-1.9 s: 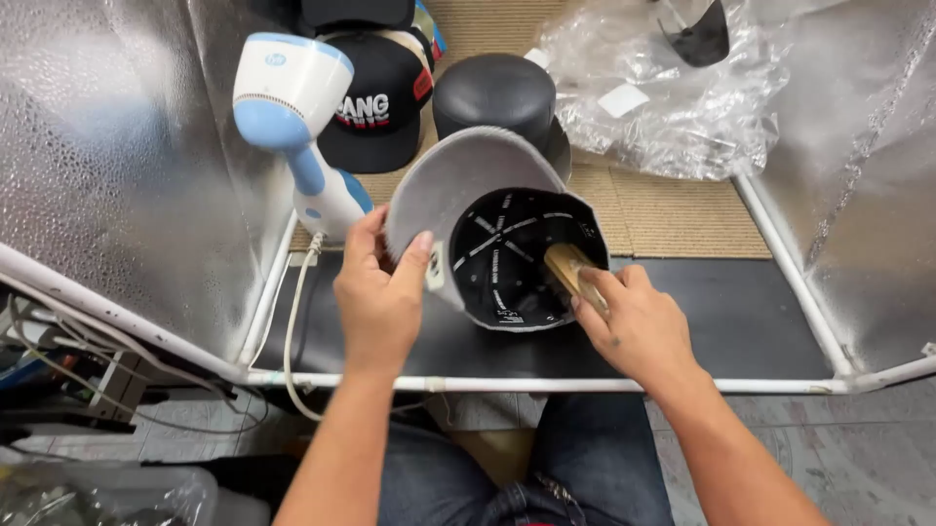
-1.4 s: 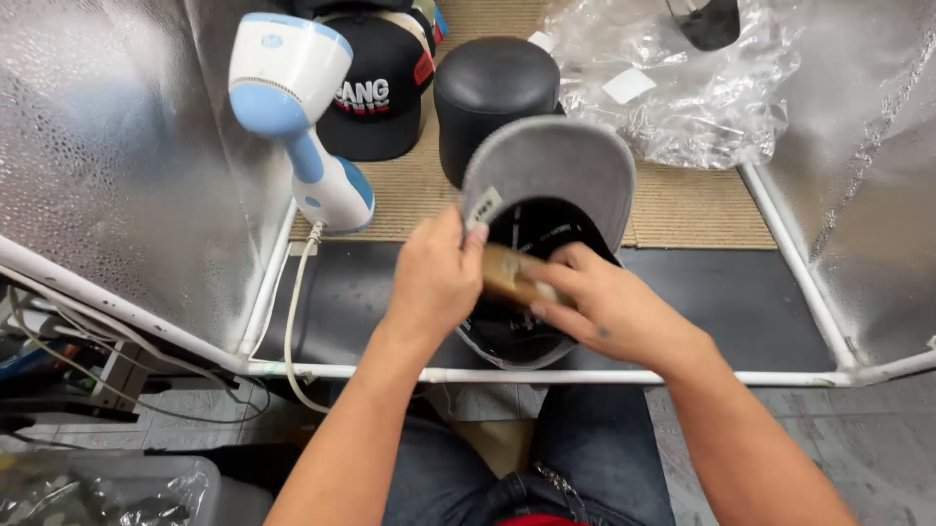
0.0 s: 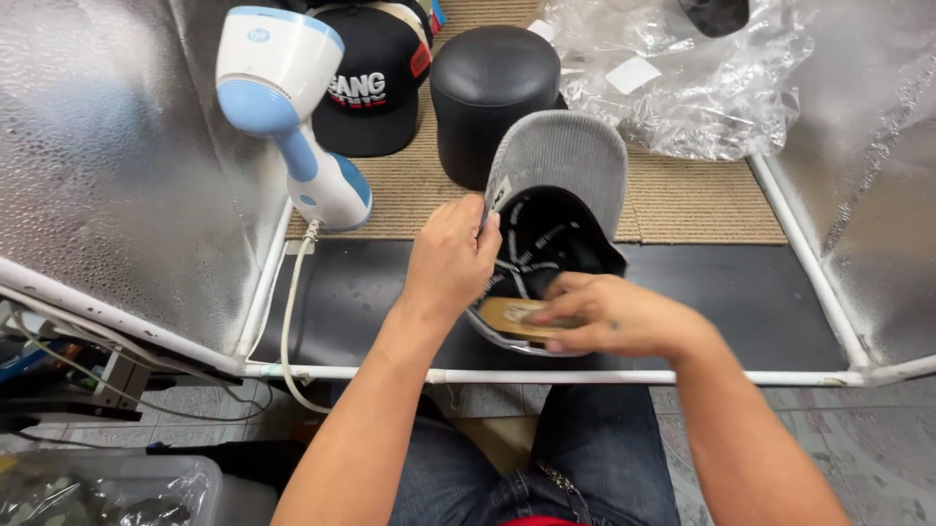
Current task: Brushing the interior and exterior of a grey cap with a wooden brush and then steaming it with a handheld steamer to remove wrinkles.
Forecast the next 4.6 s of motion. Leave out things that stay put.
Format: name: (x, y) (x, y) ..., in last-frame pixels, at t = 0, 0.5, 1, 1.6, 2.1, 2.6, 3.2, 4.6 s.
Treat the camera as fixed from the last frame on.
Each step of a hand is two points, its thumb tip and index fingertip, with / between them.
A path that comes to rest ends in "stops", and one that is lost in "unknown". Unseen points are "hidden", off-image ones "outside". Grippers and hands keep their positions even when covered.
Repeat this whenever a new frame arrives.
grey corduroy cap: (550, 226) (551, 227) (550, 219) (547, 207) (574, 228) (570, 240) (567, 240) (555, 245)
wooden brush: (521, 317) (535, 257) (535, 242) (522, 267) (546, 276) (519, 340) (505, 309) (622, 202)
left hand: (495, 217)/(483, 227) (489, 228)/(482, 233) (491, 223)/(485, 218) (484, 201)/(477, 202) (530, 208)/(527, 204) (543, 207)/(533, 206) (529, 202)/(525, 202) (518, 294)/(508, 271)
right hand: (545, 348)/(537, 326) (549, 292)/(539, 262) (542, 278)/(543, 253) (540, 291)/(534, 269) (548, 315)/(551, 286) (539, 357)/(530, 342) (516, 349)/(520, 323) (631, 260)/(648, 185)

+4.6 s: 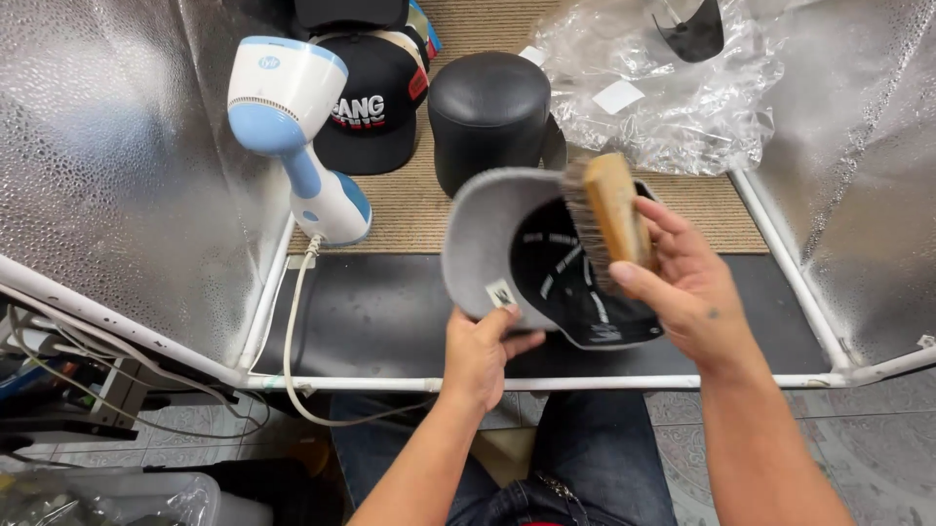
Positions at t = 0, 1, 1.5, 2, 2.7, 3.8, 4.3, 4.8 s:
grey corduroy cap: (548, 260) (560, 275) (585, 260) (586, 264) (588, 263) (523, 240) (504, 240) (515, 245)
wooden brush: (610, 219) (532, 177) (486, 261) (498, 265) (478, 294) (594, 247) (525, 321) (622, 269)
left hand: (514, 307)/(504, 286) (529, 332)/(508, 300) (529, 335)/(510, 314) (532, 338)/(509, 314) (537, 336)/(510, 312) (488, 309)/(475, 296) (484, 317)/(476, 295) (486, 308)/(489, 293)
right hand: (620, 272)/(633, 203) (538, 221)/(538, 185) (518, 302)/(493, 272) (529, 300)/(506, 269) (507, 322)/(486, 308) (602, 291)/(614, 254) (544, 359)/(533, 332) (617, 308)/(625, 277)

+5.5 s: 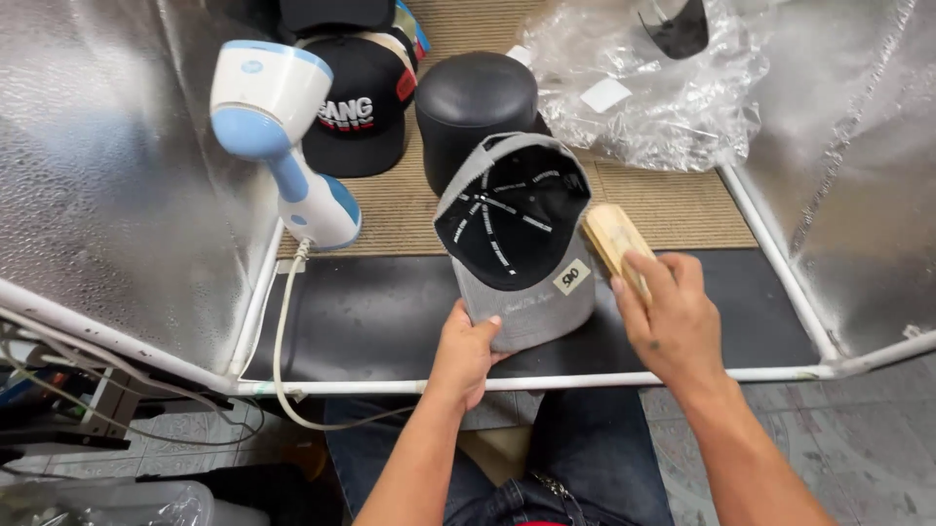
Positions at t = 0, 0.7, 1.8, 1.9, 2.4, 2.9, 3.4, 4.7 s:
grey corduroy cap: (516, 238) (511, 241) (484, 242) (472, 231) (484, 232) (492, 251) (494, 254) (501, 239)
wooden brush: (620, 251) (523, 262) (630, 251) (623, 249) (623, 227) stops
left hand: (496, 316)/(484, 290) (500, 313)/(476, 293) (432, 292)/(422, 246) (432, 294)/(420, 240) (528, 320)/(522, 281) (449, 230)/(416, 217) (504, 285)/(449, 235) (465, 292)/(425, 242)
right hand: (621, 285)/(629, 259) (535, 292)/(536, 272) (650, 242)/(645, 247) (648, 243)/(643, 260) (570, 197)/(560, 188) (629, 241)/(613, 304) (553, 214)/(565, 205) (561, 161)/(577, 149)

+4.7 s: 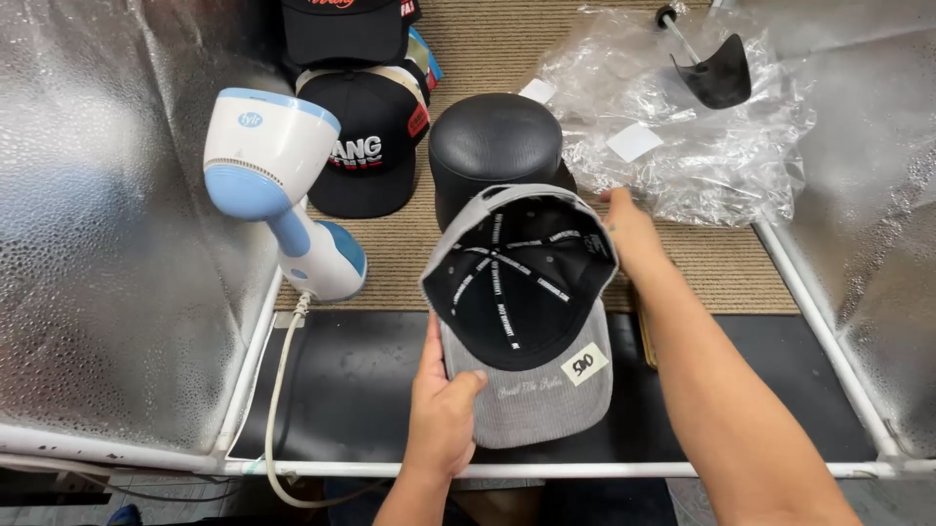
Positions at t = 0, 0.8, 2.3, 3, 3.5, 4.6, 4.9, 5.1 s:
grey corduroy cap: (521, 310) (521, 321) (505, 330) (513, 329) (509, 330) (522, 326) (527, 329) (531, 329)
curved cardboard cap insert: (573, 181) (501, 312) (538, 305) (545, 303) (541, 306) (544, 316) (550, 318) (553, 320)
left hand: (480, 374)/(436, 307) (477, 353)/(430, 311) (474, 321)/(474, 321) (479, 314)/(484, 312) (486, 312)/(494, 315) (509, 327)/(518, 307) (550, 363)/(524, 335) (545, 373)/(527, 337)
right hand: (586, 217)/(602, 201) (570, 301)/(574, 302) (507, 387)/(518, 354) (481, 394)/(500, 372) (477, 400)/(474, 368) (572, 341)/(580, 325) (586, 339)/(592, 335) (583, 344)/(582, 339)

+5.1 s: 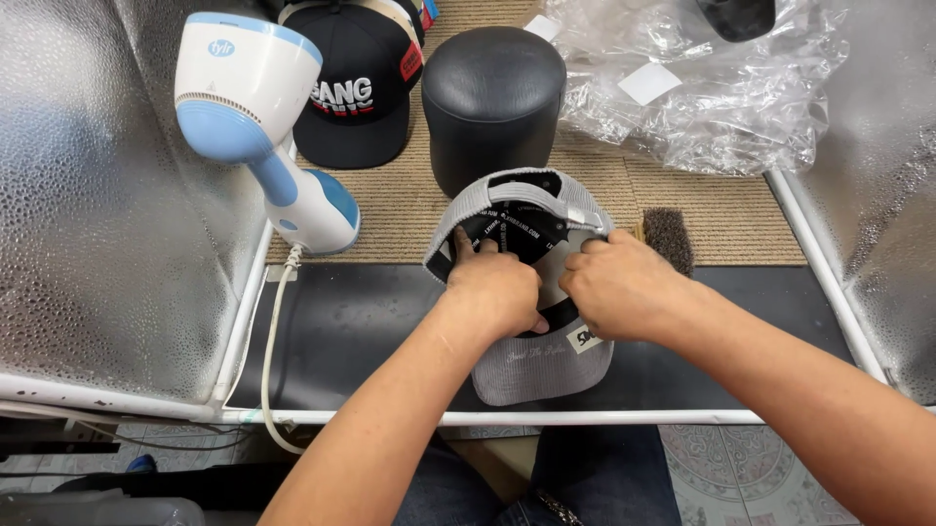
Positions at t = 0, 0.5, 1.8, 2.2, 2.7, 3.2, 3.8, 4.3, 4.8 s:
grey corduroy cap: (529, 282) (536, 285) (528, 282) (532, 278) (540, 287) (530, 279) (541, 280) (558, 284) (546, 147)
curved cardboard cap insert: (553, 273) (557, 268) (544, 286) (560, 266) (546, 289) (529, 292) (514, 289) hidden hidden
left hand: (544, 326)/(526, 290) (537, 321)/(512, 292) (557, 316)/(539, 300) (542, 308)/(546, 293) (550, 353)/(524, 295) (486, 317)/(476, 289) (456, 281)/(457, 265) (429, 285)/(423, 246) (440, 94)/(447, 62)
right hand: (583, 297)/(582, 293) (567, 326)/(566, 312) (564, 292)/(569, 292) (574, 314)/(576, 311) (575, 313)/(576, 276) (562, 356)/(570, 277) (523, 311)/(528, 244) (620, 242)/(569, 203) (619, 60)/outside

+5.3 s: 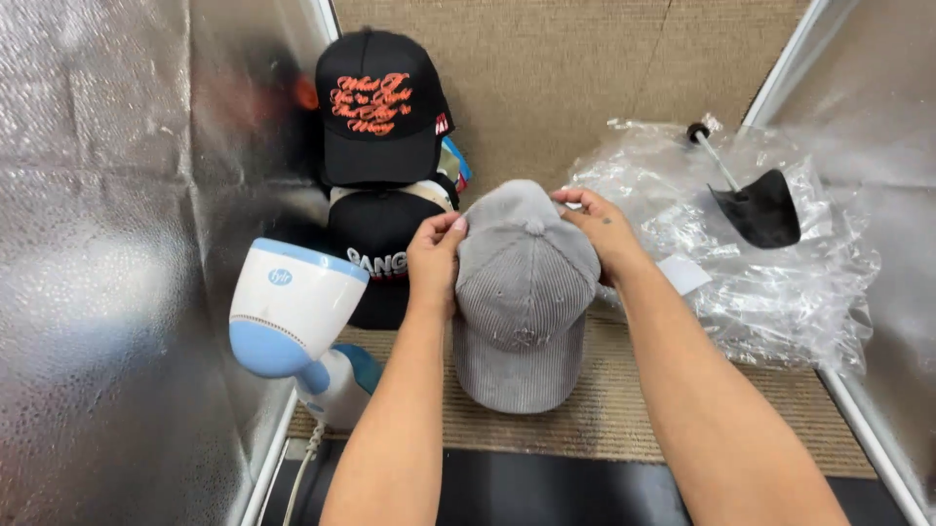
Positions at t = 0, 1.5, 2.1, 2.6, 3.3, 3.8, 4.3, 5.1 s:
grey corduroy cap: (524, 292) (557, 435) (558, 443) (557, 433) (554, 454) (550, 432) (549, 448) (554, 462)
left hand: (465, 219)/(461, 214) (495, 316)/(493, 324) (496, 320)/(488, 309) (479, 335)/(474, 329) outside outside/(481, 516) (475, 347)/(477, 356) (451, 434)/(425, 418)
right hand: (554, 210)/(552, 194) (589, 308)/(591, 325) (572, 326)/(567, 308) (575, 304)/(577, 311) (589, 323)/(584, 330) (591, 320)/(584, 327) (622, 337)/(612, 355) (598, 343)/(595, 353)

